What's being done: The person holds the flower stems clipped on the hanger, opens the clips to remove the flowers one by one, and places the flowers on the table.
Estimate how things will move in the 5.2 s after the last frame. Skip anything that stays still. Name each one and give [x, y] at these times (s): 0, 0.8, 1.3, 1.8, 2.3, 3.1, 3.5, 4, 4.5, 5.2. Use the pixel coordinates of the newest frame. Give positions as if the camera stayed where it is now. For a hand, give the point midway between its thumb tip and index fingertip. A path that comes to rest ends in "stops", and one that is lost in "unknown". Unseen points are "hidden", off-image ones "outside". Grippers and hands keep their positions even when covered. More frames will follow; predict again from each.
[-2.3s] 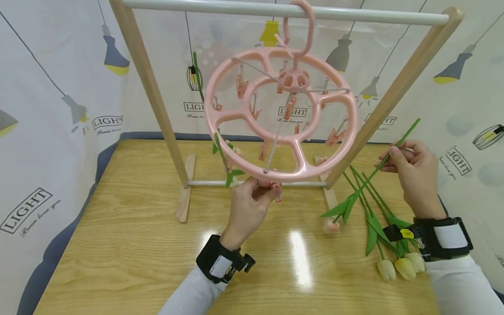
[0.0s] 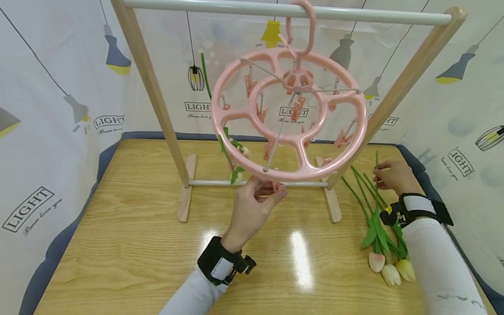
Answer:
pink round clip hanger: [288, 114] [284, 114] [289, 114] [287, 115] [284, 114] [285, 114] [286, 115] [284, 113] [276, 108] [269, 106]
pink tulip with green leaves: [376, 217] [365, 220] [361, 220] [360, 221] stops
white tulip with green leaves: [232, 166] [232, 166] [232, 166] [232, 166] [232, 166] [232, 166] [232, 166] [232, 166] [255, 184] [275, 188]
left hand: [282, 186] [281, 185] [281, 186] [281, 186] [286, 189] [290, 188] [285, 188] [239, 159] [255, 179] [270, 185]
right hand: [369, 168] [357, 178] [354, 181] [353, 183] [352, 184] [287, 177] [286, 175] [293, 179] [302, 172] [312, 171]

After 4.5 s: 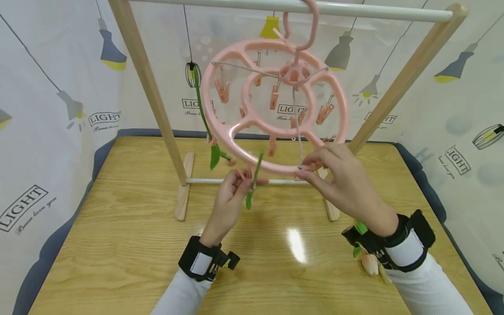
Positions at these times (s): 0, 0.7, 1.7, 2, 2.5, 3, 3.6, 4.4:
pink round clip hanger: [275, 106] [268, 104] [270, 105] [271, 105] [268, 103] [263, 104] [267, 106] [277, 108]
white tulip with green leaves: [254, 184] [274, 187] [286, 187] [285, 188] [285, 188] [287, 188] [296, 198] [332, 197]
left hand: [253, 178] [269, 183] [277, 180] stops
right hand: [300, 171] [311, 170] [314, 165] [317, 163] [318, 161] [318, 161] [324, 162] [351, 153]

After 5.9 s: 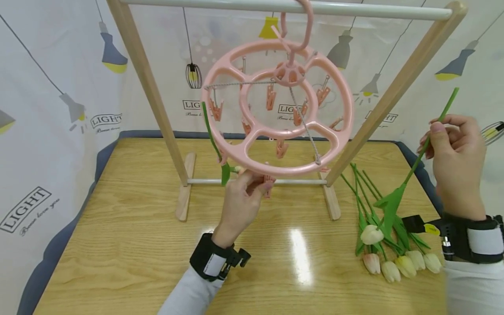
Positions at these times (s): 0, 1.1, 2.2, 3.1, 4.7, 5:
white tulip with green leaves: [406, 182] [397, 198] [380, 201] [366, 208] [372, 215] [372, 215]
left hand: [273, 177] [272, 178] [272, 178] [272, 178] [278, 184] [282, 183]
right hand: [424, 123] [391, 147] [368, 161] [350, 171] [362, 179] [333, 204]

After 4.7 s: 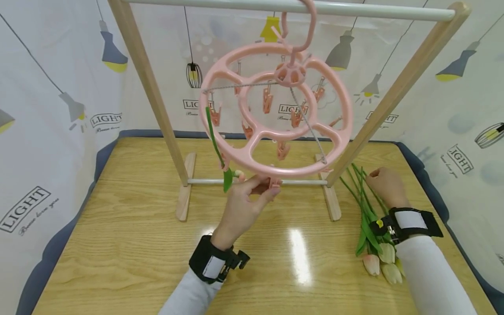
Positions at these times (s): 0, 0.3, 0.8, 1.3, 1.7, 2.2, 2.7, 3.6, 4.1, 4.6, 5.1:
pink round clip hanger: [276, 108] [276, 109] [278, 107] [275, 105] [276, 103] [269, 104] [265, 102] [271, 102] [273, 105] [271, 105] [267, 103]
pale pink tulip with dark stem: [222, 163] [222, 163] [222, 163] [222, 163] [222, 163] [253, 176] [269, 181] [276, 184] [279, 185] [276, 183] [272, 188]
left hand: [279, 184] [283, 184] [282, 182] [264, 173] [219, 149] [251, 168] [265, 178] [270, 179] [273, 179] [269, 174] [270, 176]
right hand: [363, 180] [334, 205] [275, 197] [274, 165] [284, 164] [295, 160] [306, 155] [297, 172] [298, 170] [294, 173] [297, 169]

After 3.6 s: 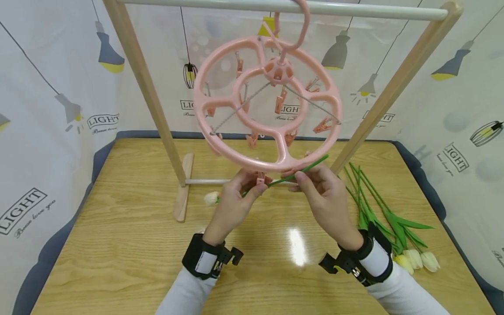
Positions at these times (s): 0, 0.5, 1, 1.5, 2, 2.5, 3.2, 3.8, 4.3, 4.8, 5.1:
pink round clip hanger: [268, 102] [269, 105] [267, 105] [263, 103] [261, 105] [256, 105] [266, 103] [270, 104] stops
pale pink tulip with dark stem: [271, 184] [275, 184] [270, 182] [267, 187] [267, 187] [267, 191] [281, 190] [294, 184] [317, 182] [349, 176] [363, 175]
left hand: [267, 178] [270, 179] [266, 174] [266, 175] [262, 172] [260, 173] [262, 172] [259, 172] [254, 172] [250, 170] [249, 169]
right hand: [293, 171] [295, 169] [290, 172] [294, 169] [291, 171] [292, 171] [300, 168] [313, 159] [329, 153] [358, 145] [373, 141]

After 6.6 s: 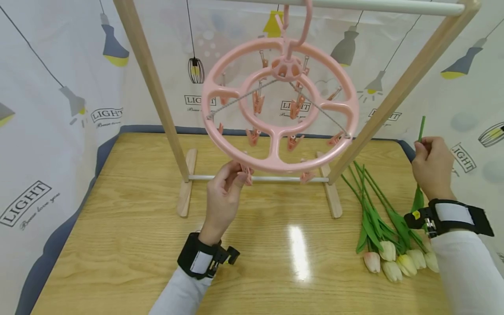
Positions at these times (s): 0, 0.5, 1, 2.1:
pale pink tulip with dark stem: [419, 186] [416, 202] [394, 203] [397, 217]
right hand: [412, 142] [402, 157] [380, 167] [364, 177]

